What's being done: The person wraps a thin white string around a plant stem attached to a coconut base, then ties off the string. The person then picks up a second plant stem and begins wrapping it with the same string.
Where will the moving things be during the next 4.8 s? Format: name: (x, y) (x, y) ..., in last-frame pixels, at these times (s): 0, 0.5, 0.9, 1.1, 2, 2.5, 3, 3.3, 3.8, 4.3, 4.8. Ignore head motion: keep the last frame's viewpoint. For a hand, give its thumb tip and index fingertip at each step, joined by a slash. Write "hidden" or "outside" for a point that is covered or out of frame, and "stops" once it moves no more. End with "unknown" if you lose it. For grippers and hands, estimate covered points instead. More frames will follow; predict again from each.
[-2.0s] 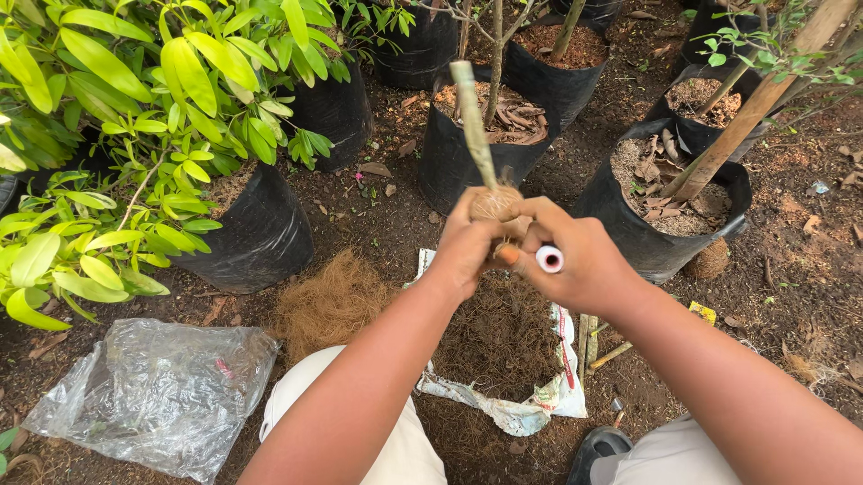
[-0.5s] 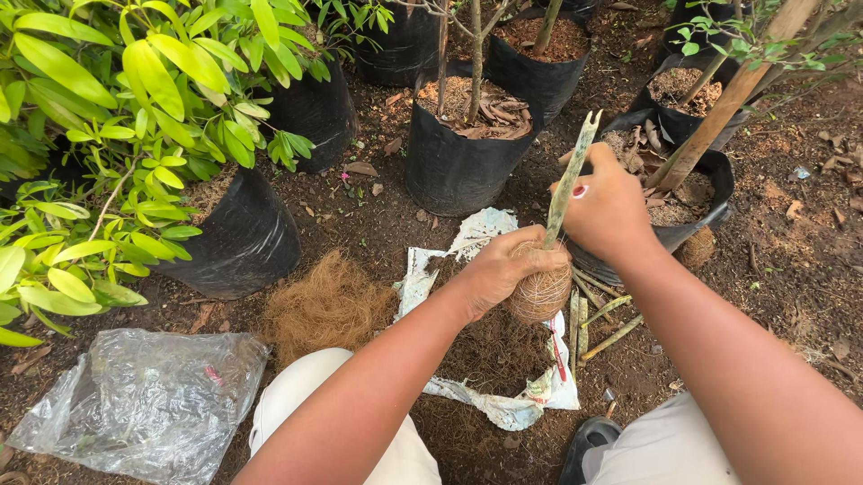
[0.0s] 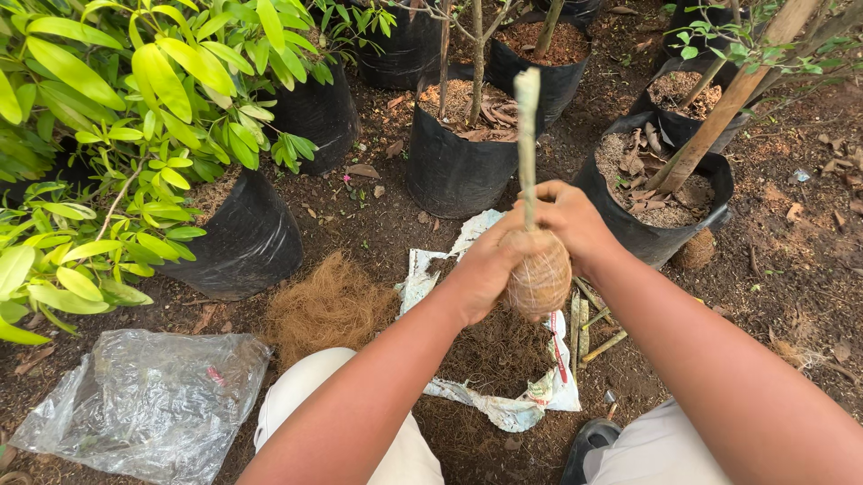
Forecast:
plant stem with coconut fiber ball: (538, 267) (491, 215) (463, 204) (460, 206) (487, 213) (509, 258) (500, 287) (501, 314) (502, 287) (488, 234) (469, 219)
small spool of white string: (565, 210) (550, 225) (538, 238) (526, 237) (545, 246) (535, 248) (509, 250) (523, 257) (531, 244) (539, 229) (530, 229)
left hand: (547, 237)/(559, 218) (498, 212)/(483, 178) (471, 178)/(455, 173) (474, 189)/(446, 184) (520, 215)/(492, 196) (523, 296)/(507, 245) (500, 311)/(491, 277) (484, 350)/(497, 286) (490, 333)/(506, 278) (487, 219)/(501, 208) (466, 197)/(467, 187)
right hand: (520, 206)/(520, 199) (530, 192)/(518, 192) (533, 194)/(530, 188) (520, 206)/(512, 198) (523, 212)/(523, 205) (502, 266)/(506, 247) (503, 258)/(525, 209) (503, 271)/(503, 256) (525, 247)/(511, 240) (542, 202)/(526, 193) (523, 203)/(511, 201)

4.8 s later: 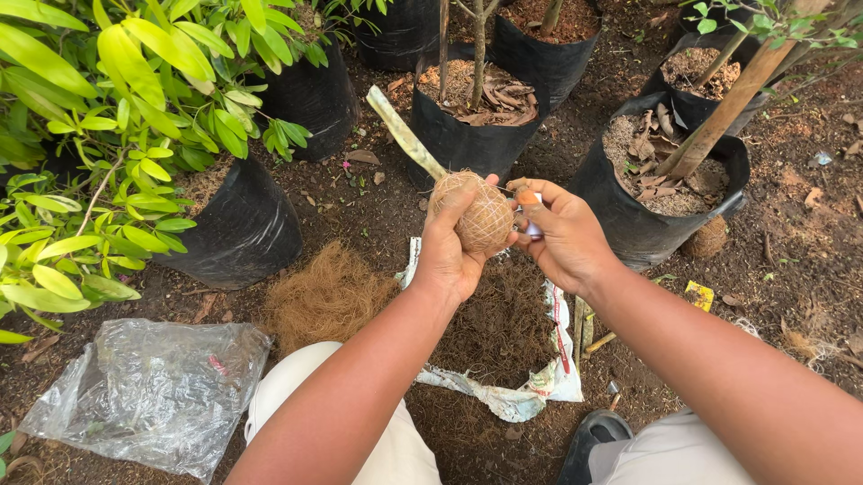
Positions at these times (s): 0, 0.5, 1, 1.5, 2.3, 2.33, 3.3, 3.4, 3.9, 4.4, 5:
plant stem with coconut fiber ball: (469, 207) (459, 189) (463, 198) (478, 208) (510, 232) (510, 232) (506, 235) (503, 237) (485, 227) (485, 242) (480, 268)
small spool of white string: (533, 218) (542, 225) (525, 229) (542, 210) (563, 222) (563, 222) (560, 208) (558, 209) (554, 210) (552, 235) (560, 250)
left hand: (466, 185)/(467, 174) (458, 182)/(446, 171) (463, 184)/(451, 175) (501, 200)/(478, 190) (520, 212)/(510, 202) (520, 218)/(510, 204) (501, 209)/(510, 207) (506, 210)/(506, 204) (500, 208)/(486, 202) (495, 217)/(490, 209) (503, 264)/(468, 220)
right hand: (526, 191)/(513, 188) (529, 190)/(516, 192) (505, 230)/(507, 212) (516, 203)/(515, 196) (552, 189)/(543, 189) (552, 189)/(543, 189) (529, 248)/(517, 182) (519, 255)/(514, 186) (515, 236)/(527, 203) (504, 256)/(518, 215) (523, 263)/(519, 232)

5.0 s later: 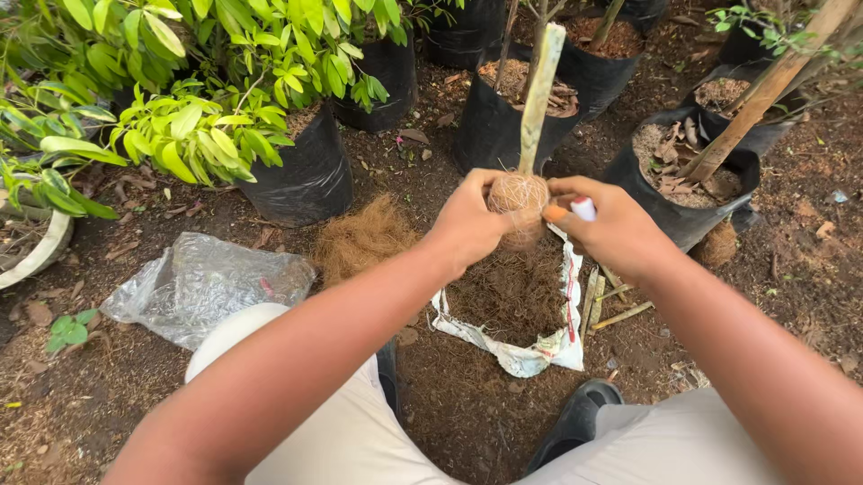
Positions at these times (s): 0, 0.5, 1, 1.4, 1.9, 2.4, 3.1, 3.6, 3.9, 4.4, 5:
plant stem with coconut fiber ball: (519, 198) (483, 184) (470, 195) stops
small spool of white string: (583, 210) (512, 194) hidden hidden hidden hidden (451, 278) (425, 297) (420, 304) (414, 294) (412, 290)
left hand: (534, 215)/(508, 180) (498, 209)/(473, 185) (472, 227)/(462, 207) (468, 227)/(466, 203) (479, 224)/(467, 193) (473, 218)/(457, 184) (412, 277)/(422, 279) (408, 287)/(408, 271) (392, 289)/(404, 274) (403, 283)/(416, 280) (525, 259)/(529, 257)
right hand: (550, 215)/(550, 194) (498, 207)/(498, 190) (479, 235)/(488, 204) (469, 240)/(489, 210) (469, 242)/(493, 209) (483, 234)/(506, 213) (445, 278)/(449, 272) (420, 307)/(435, 295) (416, 314)/(427, 299) (428, 300)/(435, 289) (577, 263)/(573, 263)

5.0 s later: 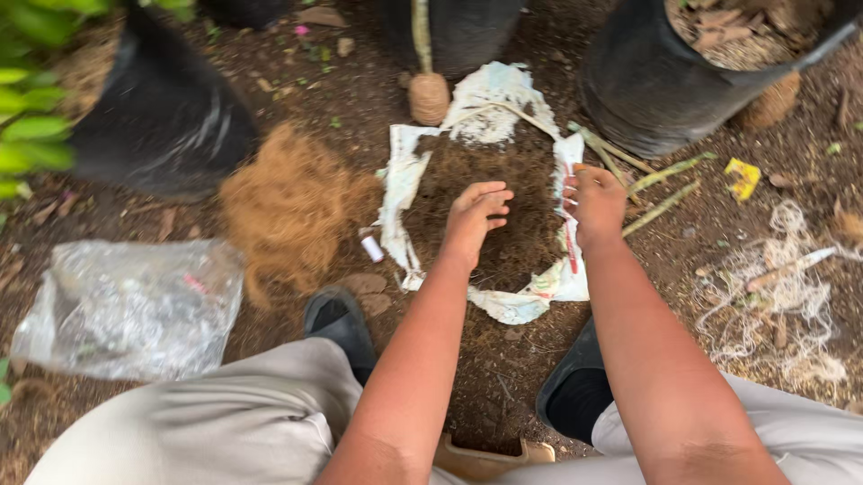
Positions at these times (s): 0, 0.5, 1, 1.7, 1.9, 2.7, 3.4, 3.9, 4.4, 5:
bare green stem cutting: (661, 209) (653, 217) (671, 215) (586, 152) (588, 153) (536, 117) (592, 82) (622, 84) (607, 88) (605, 116)
small clump of dark soil: hidden hidden hidden hidden hidden (460, 214) (443, 190) (465, 186) (465, 183) (494, 180)
left hand: (508, 179)/(513, 170) (629, 215)/(624, 220) (649, 217)/(628, 221) (481, 210)/(478, 205) (484, 219)/(474, 206) (473, 197)/(465, 197) (459, 166)/(459, 160) (483, 164)/(487, 165) (485, 164)/(488, 163) (512, 157)/(521, 153)
right hand: (579, 160)/(573, 160) (606, 245)/(620, 254) (620, 238)/(622, 244) (556, 199)/(571, 198) (545, 202)/(554, 195) (505, 171)/(498, 167) (536, 139)/(528, 131) (555, 147)/(549, 138) (543, 148)/(537, 140) (543, 148)/(545, 136)

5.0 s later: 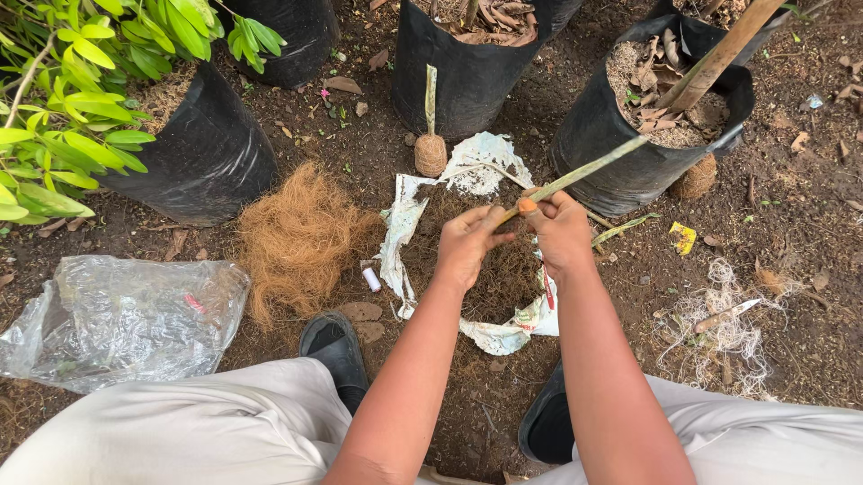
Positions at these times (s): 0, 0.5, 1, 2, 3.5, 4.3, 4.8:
bare green stem cutting: (573, 176) (567, 181) (579, 186) (607, 198) (605, 180) (610, 185) (594, 192)
small clump of dark soil: (483, 224) (476, 222) (488, 217) hidden (501, 210) (511, 222) (494, 236)
left hand: (500, 205)/(506, 203) (492, 215)/(494, 207) (508, 217)/(508, 208) (504, 209)/(502, 202) (509, 202)/(507, 188) (506, 202)/(520, 218) (496, 219)/(500, 225)
right hand: (523, 202)/(525, 193) (509, 206)/(512, 198) (521, 200)/(524, 201) (523, 203)/(526, 195) (530, 201)/(525, 201) (520, 218)/(523, 209) (506, 237)/(508, 225)

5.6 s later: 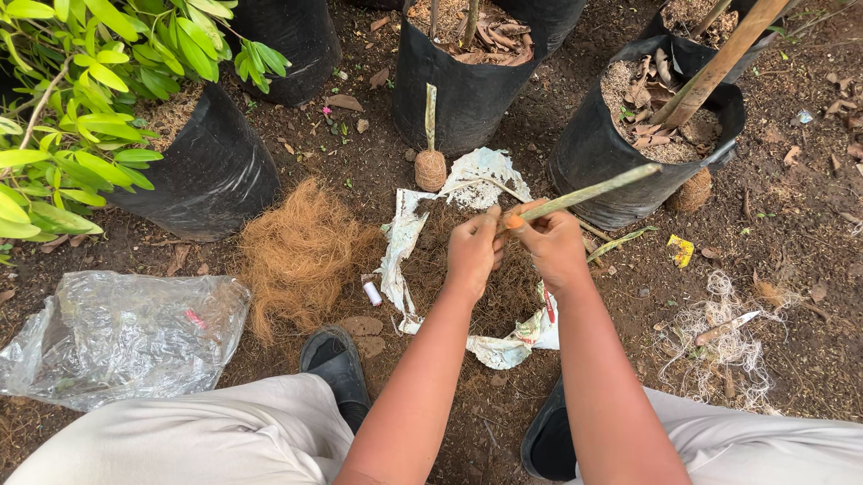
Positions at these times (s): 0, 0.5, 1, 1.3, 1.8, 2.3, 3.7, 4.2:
bare green stem cutting: (583, 194) (570, 190) (562, 190) (567, 180) (549, 174) (546, 156) (578, 177) (604, 218)
left hand: (494, 209)/(506, 229) (485, 209)/(493, 234) (485, 220)/(489, 245) (482, 218)/(495, 222) (475, 215)/(485, 237) (495, 226)/(491, 241) (483, 211)/(502, 226) (475, 239)/(475, 241)
right hand: (510, 220)/(513, 217) (503, 224)/(503, 217) (498, 230)/(498, 221) (504, 217)/(502, 211) (492, 217)/(486, 214) (498, 210)/(483, 208) (508, 222)/(500, 208) (544, 234)/(537, 238)

